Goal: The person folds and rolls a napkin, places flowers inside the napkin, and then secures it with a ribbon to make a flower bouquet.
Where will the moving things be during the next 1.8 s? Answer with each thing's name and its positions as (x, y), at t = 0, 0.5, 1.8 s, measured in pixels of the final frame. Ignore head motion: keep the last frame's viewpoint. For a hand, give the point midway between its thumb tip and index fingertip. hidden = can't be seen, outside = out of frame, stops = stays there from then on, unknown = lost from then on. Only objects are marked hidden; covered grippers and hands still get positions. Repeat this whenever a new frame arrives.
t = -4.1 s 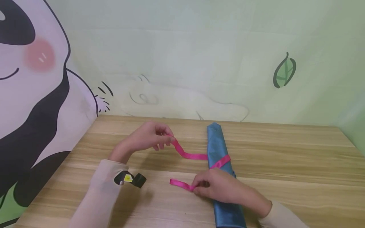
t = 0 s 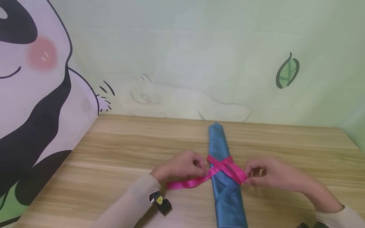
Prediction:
right hand: (237, 176) (242, 186) (235, 178)

